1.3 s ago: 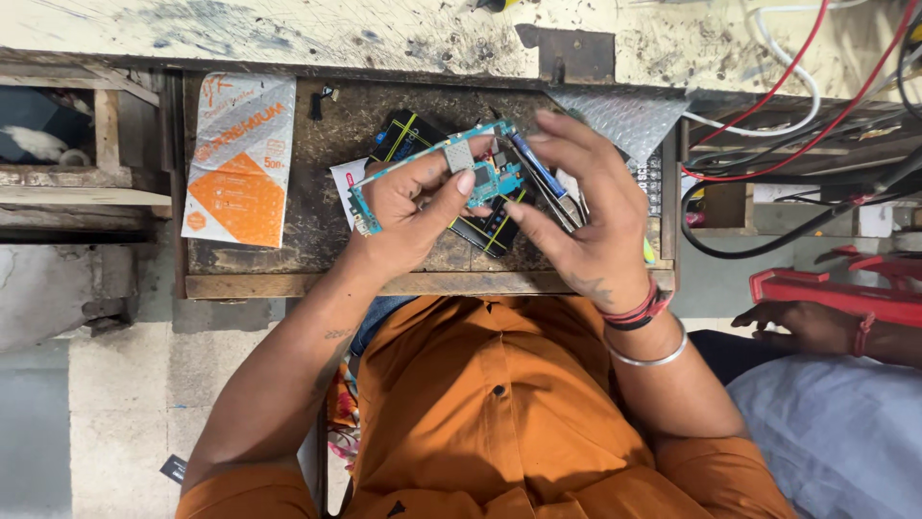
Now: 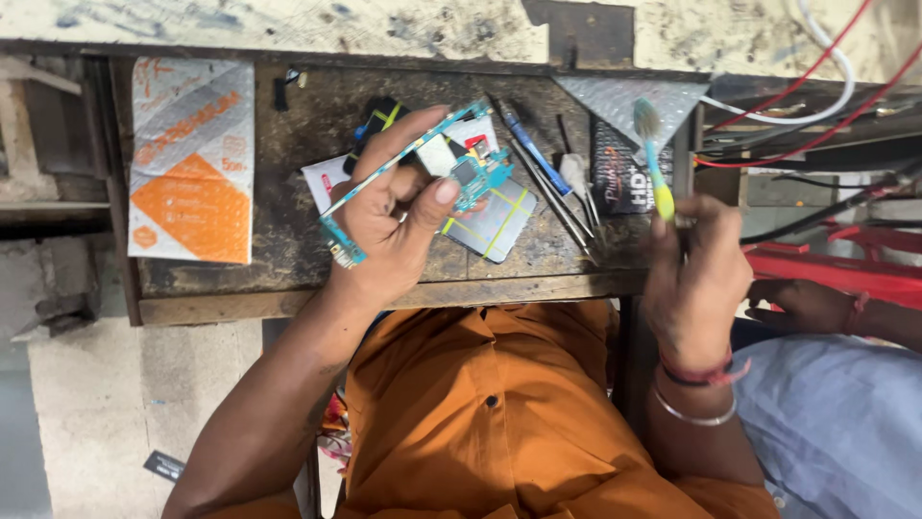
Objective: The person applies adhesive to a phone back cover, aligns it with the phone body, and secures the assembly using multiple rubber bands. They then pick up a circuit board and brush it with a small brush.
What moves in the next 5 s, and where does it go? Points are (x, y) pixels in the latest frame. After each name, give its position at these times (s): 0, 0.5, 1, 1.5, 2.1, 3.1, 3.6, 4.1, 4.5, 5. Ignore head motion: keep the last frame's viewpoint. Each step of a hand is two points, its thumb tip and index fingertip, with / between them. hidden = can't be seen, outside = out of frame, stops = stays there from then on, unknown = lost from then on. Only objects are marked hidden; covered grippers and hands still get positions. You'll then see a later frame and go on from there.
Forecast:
teal phone circuit board: (438, 156) (434, 157) (426, 156) (425, 158) (423, 156) (417, 155) stops
blue and yellow toothbrush: (657, 173) (528, 231) (533, 216) (527, 221) (537, 209) (516, 227) (529, 211) (501, 235) (515, 221) (496, 239)
left hand: (452, 186)/(434, 111) (448, 183)/(429, 117) (443, 178)/(422, 127) (438, 176)/(418, 127) (437, 173)/(417, 126) (432, 175)/(410, 129) stops
right hand: (656, 223)/(677, 212) (575, 255)/(554, 233) (564, 260)/(548, 232) (562, 268)/(541, 239) (569, 270)/(542, 235) (558, 267)/(540, 235) (561, 266)/(538, 234) (544, 267)/(528, 241) (555, 271)/(530, 239) (557, 272)/(529, 236)

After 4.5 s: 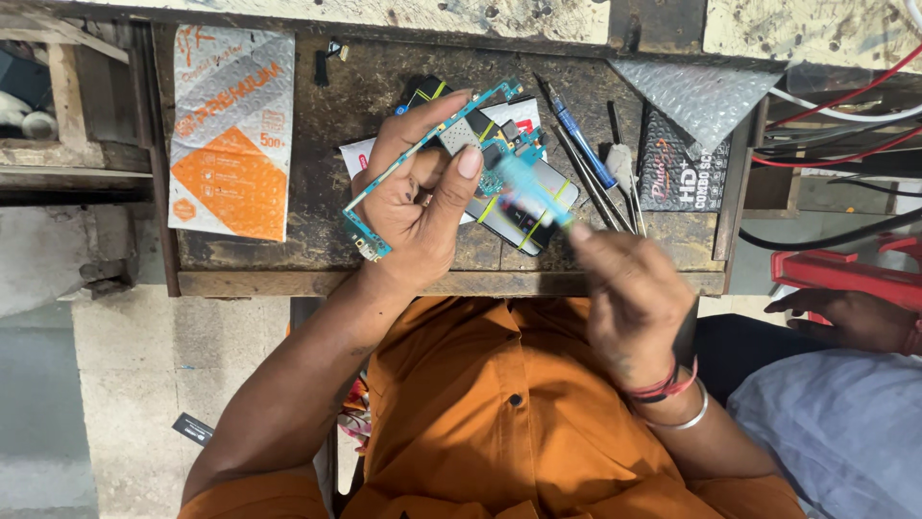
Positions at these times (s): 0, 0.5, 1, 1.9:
blue and yellow toothbrush: (556, 212) (534, 230) (557, 214) (555, 211)

